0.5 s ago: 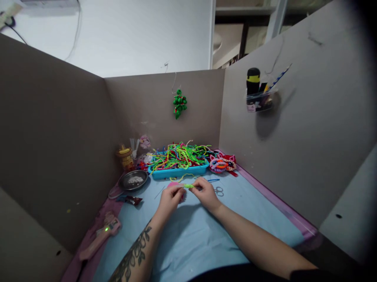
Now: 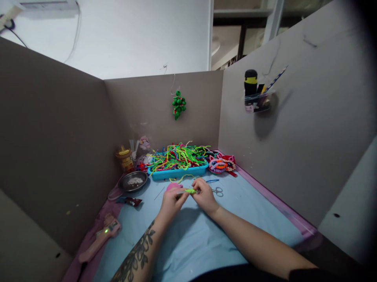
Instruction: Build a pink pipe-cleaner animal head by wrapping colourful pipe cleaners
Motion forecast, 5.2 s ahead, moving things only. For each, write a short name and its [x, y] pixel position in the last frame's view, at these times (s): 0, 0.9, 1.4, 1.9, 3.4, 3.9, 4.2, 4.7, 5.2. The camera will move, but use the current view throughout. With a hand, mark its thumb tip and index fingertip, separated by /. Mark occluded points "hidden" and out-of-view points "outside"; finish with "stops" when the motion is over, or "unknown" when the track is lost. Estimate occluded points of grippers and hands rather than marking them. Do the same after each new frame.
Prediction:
coiled lime-green pipe cleaner: [190, 191] [188, 185] [188, 189] [186, 189] [184, 188] [187, 191] [187, 191] [184, 189] [188, 183]
left hand: [188, 193]/[190, 193] [183, 190]/[185, 188] [183, 188]/[183, 191] [181, 188]/[182, 186] [181, 188]/[183, 183] [187, 192]/[189, 192] [188, 192]/[190, 193] [180, 188]/[183, 187] [182, 188]/[184, 185]
right hand: [191, 191]/[195, 192] [190, 187]/[193, 190] [189, 190]/[194, 193] [189, 189]/[187, 195] [189, 189]/[189, 194] [187, 193]/[190, 198] [186, 193]/[190, 198] [187, 189]/[190, 196] [192, 185]/[193, 187]

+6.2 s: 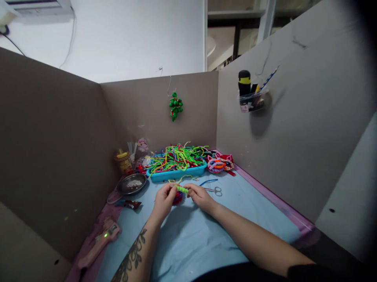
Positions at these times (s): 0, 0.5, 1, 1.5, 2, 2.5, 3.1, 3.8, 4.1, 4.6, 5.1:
left hand: [177, 187]/[180, 188] [178, 189]/[181, 187] [181, 191]/[184, 193] [178, 185]/[181, 195] [178, 189]/[181, 188] [174, 184]/[176, 184] [177, 186]/[176, 183] [179, 188]/[180, 188] [178, 187]/[180, 188] [182, 192]/[183, 187] [183, 191]/[185, 192]
right hand: [187, 191]/[184, 193] [188, 188]/[190, 191] [188, 189]/[190, 191] [191, 188]/[193, 191] [188, 191]/[185, 191] [189, 188]/[188, 194] [190, 186]/[189, 191] [190, 189]/[190, 189] [189, 192]/[189, 192] [186, 192]/[183, 191] [188, 190]/[187, 191]

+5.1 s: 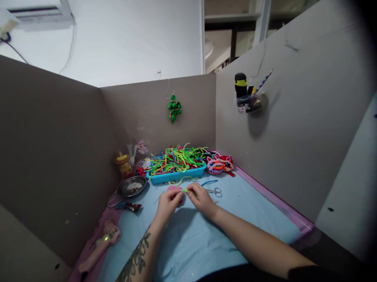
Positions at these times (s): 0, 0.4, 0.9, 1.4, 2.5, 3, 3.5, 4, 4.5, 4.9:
coiled lime-green pipe cleaner: [187, 191] [185, 191] [186, 192] [184, 192] [177, 182] [149, 183] [186, 190] [183, 190] [183, 195] [179, 199]
thin metal rod: hidden [210, 200] [206, 198] [202, 197] [188, 187] [197, 182] hidden hidden hidden [211, 186]
left hand: [183, 193]/[185, 194] [185, 195]/[185, 202] [181, 191]/[184, 191] [182, 194]/[184, 189] [177, 190]/[174, 180] [162, 181]/[162, 181] [184, 197]/[186, 198] [180, 194]/[181, 188] [181, 195]/[182, 191] [176, 200]/[176, 199]
right hand: [188, 191]/[187, 193] [188, 193]/[187, 194] [186, 197]/[184, 191] [188, 194]/[185, 194] [190, 189]/[189, 190] [198, 184]/[195, 185] [191, 183]/[188, 182] [187, 190]/[188, 187] [184, 196]/[185, 195] [185, 201]/[184, 198]

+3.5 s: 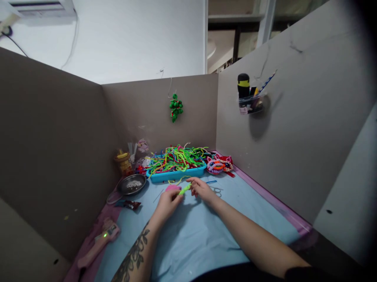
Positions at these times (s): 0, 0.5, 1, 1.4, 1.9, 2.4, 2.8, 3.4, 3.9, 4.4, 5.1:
coiled lime-green pipe cleaner: [185, 190] [183, 189] [182, 195] [178, 199] [177, 206] [177, 199] [178, 195] [178, 192] [180, 190] [179, 189] [176, 191]
pink pipe-cleaner animal head: [174, 192] [174, 192] [174, 192] [174, 192] [174, 192] [173, 190] [176, 187] [176, 185] [176, 184] [178, 182] [177, 180]
left hand: [183, 196]/[185, 197] [179, 193]/[180, 188] [180, 194]/[181, 190] [175, 199]/[175, 198] [160, 204]/[162, 199] [170, 196]/[169, 189] [171, 191]/[171, 187] [171, 188]/[168, 185] [174, 189]/[170, 183] [176, 188]/[170, 182] [169, 185]/[165, 178]
right hand: [191, 182]/[187, 182] [187, 189]/[187, 186] [183, 196]/[184, 194] [184, 200]/[183, 198] [184, 206]/[182, 203] [181, 201]/[184, 195] [181, 197]/[184, 194] [185, 195]/[185, 195] [186, 193]/[185, 195] [184, 194]/[184, 195] [182, 200]/[183, 194]

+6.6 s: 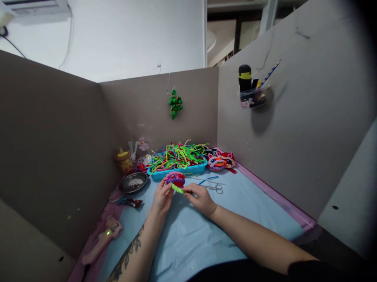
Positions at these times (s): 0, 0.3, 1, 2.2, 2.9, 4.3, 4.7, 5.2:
pink pipe-cleaner animal head: [175, 180] [175, 178] [177, 178] [178, 177] stops
left hand: [172, 183]/[168, 176] [169, 183]/[166, 175] [172, 186]/[167, 173] [173, 184]/[171, 175] [177, 187]/[175, 184] [176, 183]/[177, 185] [181, 187]/[179, 185] [178, 184]/[178, 186]
right hand: [185, 194]/[181, 192] [185, 191]/[184, 188] [188, 184]/[190, 182] [189, 181]/[192, 178] [191, 183]/[195, 178] [187, 188]/[192, 184] stops

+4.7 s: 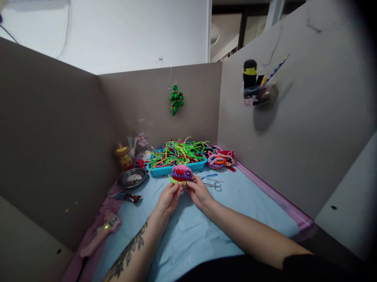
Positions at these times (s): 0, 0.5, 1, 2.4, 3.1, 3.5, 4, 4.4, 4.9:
coiled lime-green pipe cleaner: [178, 183] [177, 182] [176, 181] [177, 181] [178, 181] [178, 182] [181, 185] [189, 186] [189, 202]
pink pipe-cleaner animal head: [182, 173] [181, 173] [179, 173] [179, 173] [180, 171] [179, 170] [179, 173] [184, 174] [179, 192]
left hand: [180, 184]/[178, 182] [178, 180]/[177, 182] [176, 179]/[176, 178] [177, 179]/[178, 178] [179, 180]/[181, 179] [179, 181]/[179, 179] [185, 187]/[184, 182] [187, 195]/[186, 183] [174, 182]/[176, 174]
right hand: [187, 182]/[193, 180] [185, 183]/[191, 181] [187, 183]/[188, 181] [190, 183]/[189, 185] [188, 180]/[188, 182] [186, 180]/[188, 182] [189, 178]/[188, 178] [192, 174]/[189, 177] [186, 195]/[185, 197]

